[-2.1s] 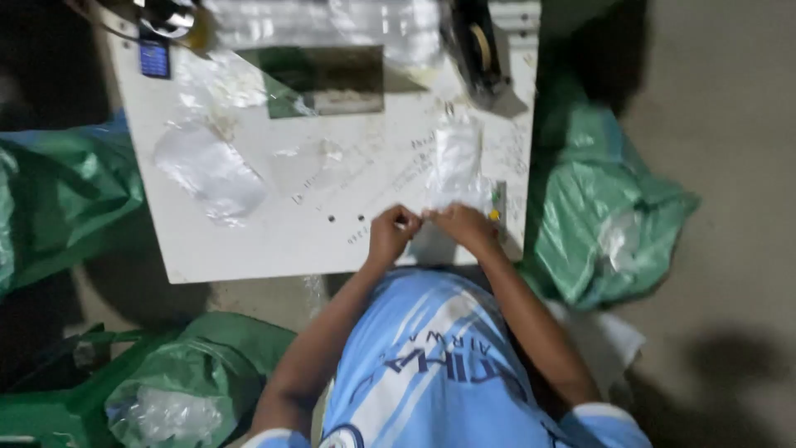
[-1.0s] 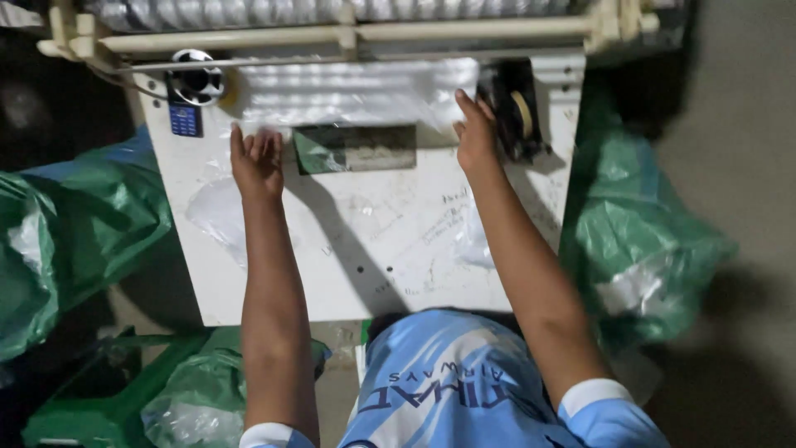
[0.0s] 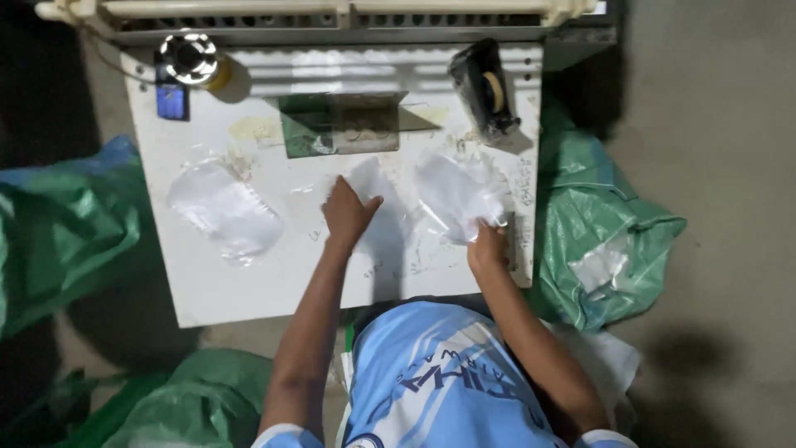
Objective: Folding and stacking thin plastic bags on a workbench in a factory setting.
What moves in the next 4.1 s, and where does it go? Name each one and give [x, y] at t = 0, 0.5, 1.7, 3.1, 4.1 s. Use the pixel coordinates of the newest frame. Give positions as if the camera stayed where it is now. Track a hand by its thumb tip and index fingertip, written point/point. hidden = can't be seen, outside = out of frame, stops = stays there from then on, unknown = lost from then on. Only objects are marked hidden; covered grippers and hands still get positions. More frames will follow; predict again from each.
stack of thin clear plastic bags: [458, 199] [454, 256] [446, 274] [398, 246] [423, 256]
single clear plastic bag: hidden hidden hidden [277, 234] [325, 235]
left hand: [381, 199]/[337, 177] [458, 251]/[451, 248] [417, 277]/[396, 263] [288, 250]/[273, 246] [311, 236]/[317, 233]
right hand: [479, 219]/[484, 226] [474, 255]/[462, 241] [461, 257]/[459, 246] [384, 254]/[391, 239] [416, 259]/[426, 257]

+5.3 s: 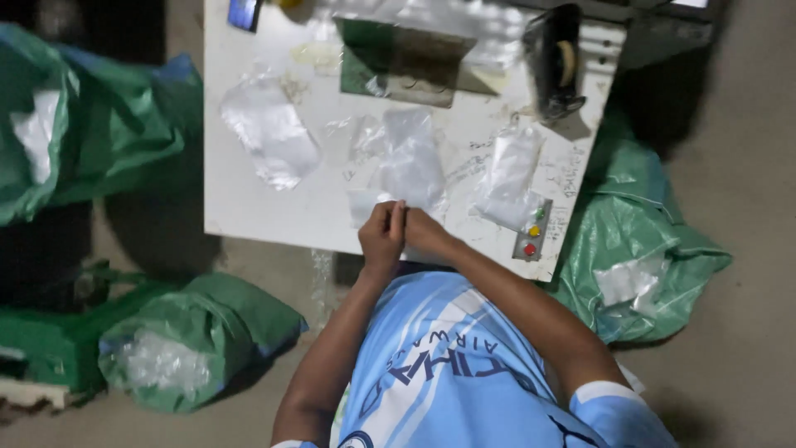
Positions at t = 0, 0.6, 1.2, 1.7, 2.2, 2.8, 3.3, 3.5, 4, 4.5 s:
stack of thin clear plastic bags: [377, 209] [349, 205] [355, 228] [356, 234] [356, 238] [358, 243] [363, 241] [363, 243] [410, 222] [442, 248]
single clear plastic bag: [374, 208] [347, 203] hidden hidden hidden hidden hidden hidden hidden hidden
left hand: [399, 200]/[400, 203] [367, 220]/[353, 196] [355, 218]/[349, 215] [350, 226]/[349, 216] [350, 220]/[352, 218] [350, 228]/[349, 224] [355, 222]/[349, 217] [358, 223]/[354, 224] [394, 224]/[389, 220] [439, 247]/[441, 243]
right hand: [386, 224]/[381, 220] [362, 207]/[363, 197] [360, 230]/[352, 199] [362, 210]/[366, 198] [358, 231]/[352, 204] [359, 225]/[366, 222] [361, 224]/[369, 221] [367, 223]/[367, 216] [581, 80]/[586, 92] [574, 123]/[574, 136]

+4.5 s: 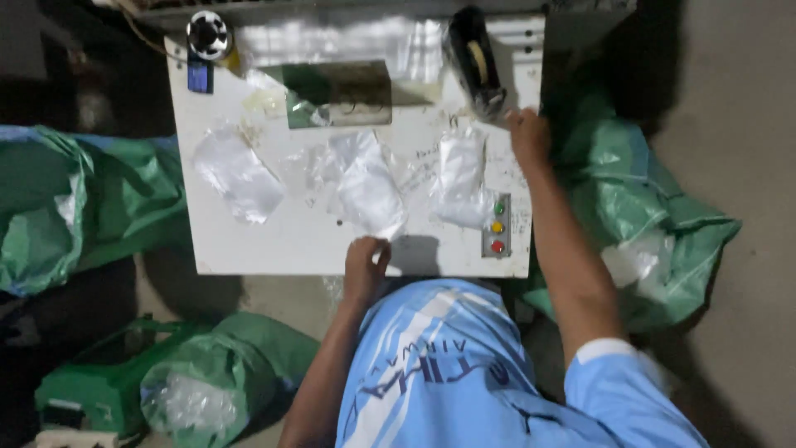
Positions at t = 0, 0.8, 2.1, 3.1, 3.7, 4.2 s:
stack of thin clear plastic bags: [392, 253] [418, 206] [408, 140] stops
stack of thin clear plastic bags: [368, 183] [368, 183] [395, 246] [381, 177] [350, 192] [367, 197]
single clear plastic bag: hidden hidden hidden [240, 170] [283, 190] [328, 205]
left hand: [388, 252]/[388, 248] [388, 215]/[383, 213] [383, 249]/[383, 269] [274, 187]/[259, 187] [288, 192]/[288, 193] [293, 202]/[310, 207]
right hand: [512, 112]/[517, 125] [427, 194]/[436, 199] [416, 238]/[416, 229] [349, 202]/[360, 181] [329, 188]/[343, 194] [351, 195]/[361, 197]

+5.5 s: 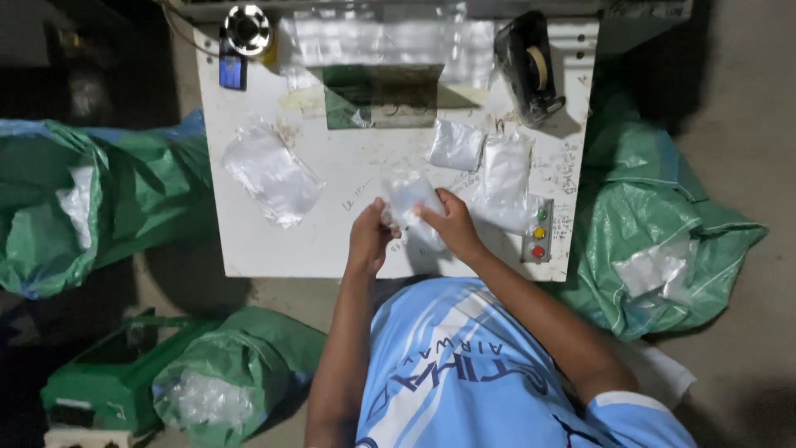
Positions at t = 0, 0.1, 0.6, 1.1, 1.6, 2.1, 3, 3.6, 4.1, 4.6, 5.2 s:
stack of thin clear plastic bags: [417, 208] [414, 205] [413, 218] [420, 205] [411, 203] [398, 242] [414, 259] [415, 256] [415, 259] [395, 225] [427, 231]
single clear plastic bag: [403, 218] [404, 221] [412, 216] [418, 205] hidden hidden hidden hidden hidden hidden hidden
left hand: [380, 198]/[388, 212] [388, 198]/[393, 212] [395, 201]/[396, 201] [404, 229]/[400, 217] [405, 219]/[413, 197] [395, 231]/[387, 230] [401, 251]/[397, 246] [406, 240]/[404, 236] [407, 242]/[400, 232] [389, 214]/[382, 213] [413, 221]/[414, 222]
right hand: [413, 208]/[420, 201] [413, 204]/[418, 196] [410, 206]/[416, 193] [435, 207]/[450, 195] [423, 207]/[422, 185] [409, 268]/[393, 252] [414, 252]/[408, 237] [414, 253]/[411, 233] [417, 243]/[421, 240] [560, 88]/[567, 94] [511, 146]/[512, 148]

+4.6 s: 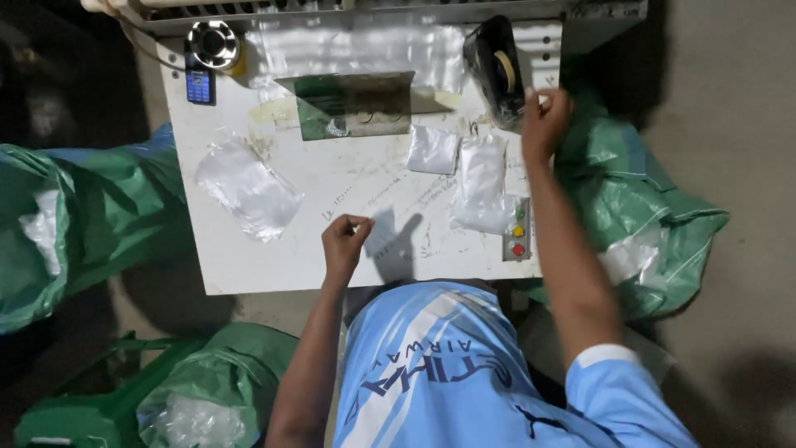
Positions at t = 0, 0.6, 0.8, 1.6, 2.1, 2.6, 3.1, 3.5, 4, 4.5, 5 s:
stack of thin clear plastic bags: [433, 151] [433, 151] [433, 151] [429, 151] [624, 214] [596, 232] stops
stack of thin clear plastic bags: [379, 231] [411, 236] [425, 244] [438, 158] [625, 225] [619, 263] stops
stack of thin clear plastic bags: hidden hidden hidden [405, 50] [405, 50] [410, 77] [474, 152] [479, 174] [466, 258] [453, 301] [408, 272]
stack of thin clear plastic bags: hidden hidden hidden [295, 47] [295, 47] [302, 79] [293, 145] [375, 182] [376, 201] stops
left hand: [372, 222]/[366, 222] [397, 227]/[398, 229] [410, 228]/[412, 225] [376, 192]/[371, 195] [329, 169]/[330, 168] [284, 91]/[284, 104] [308, 171]/[268, 161] [409, 197]/[379, 175] [458, 233]/[449, 229] [441, 290]/[437, 295] [416, 240]/[416, 251]
right hand: [531, 89]/[539, 95] [488, 147]/[490, 150] [407, 218]/[425, 232] [429, 163]/[434, 124] [612, 236]/[624, 224] [426, 89]/[451, 81] [486, 179]/[501, 181] [477, 194]/[493, 199] [468, 217]/[455, 219] [465, 278]/[463, 241] [402, 264]/[406, 243]

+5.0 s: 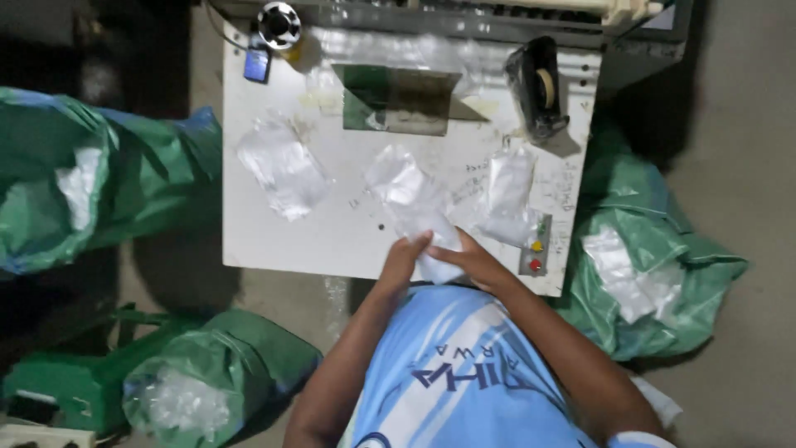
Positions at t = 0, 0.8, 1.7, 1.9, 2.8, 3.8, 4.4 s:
stack of thin clear plastic bags: [434, 249] [461, 236] [437, 217] [419, 224] [435, 218] [482, 256] [522, 207]
single clear plastic bag: hidden [321, 185] [371, 208] [377, 219] [424, 231] hidden hidden
left hand: [442, 227]/[438, 242] [351, 203]/[330, 201] [358, 206]/[361, 211] [369, 208]/[366, 212] [407, 210]/[414, 214] [497, 229]/[492, 227] [404, 199]/[367, 202]
right hand: [424, 249]/[429, 232] [452, 240]/[464, 226] [437, 216]/[444, 209] [417, 223]/[424, 218] [433, 218]/[439, 207] [486, 229]/[484, 237] [441, 220]/[454, 191]

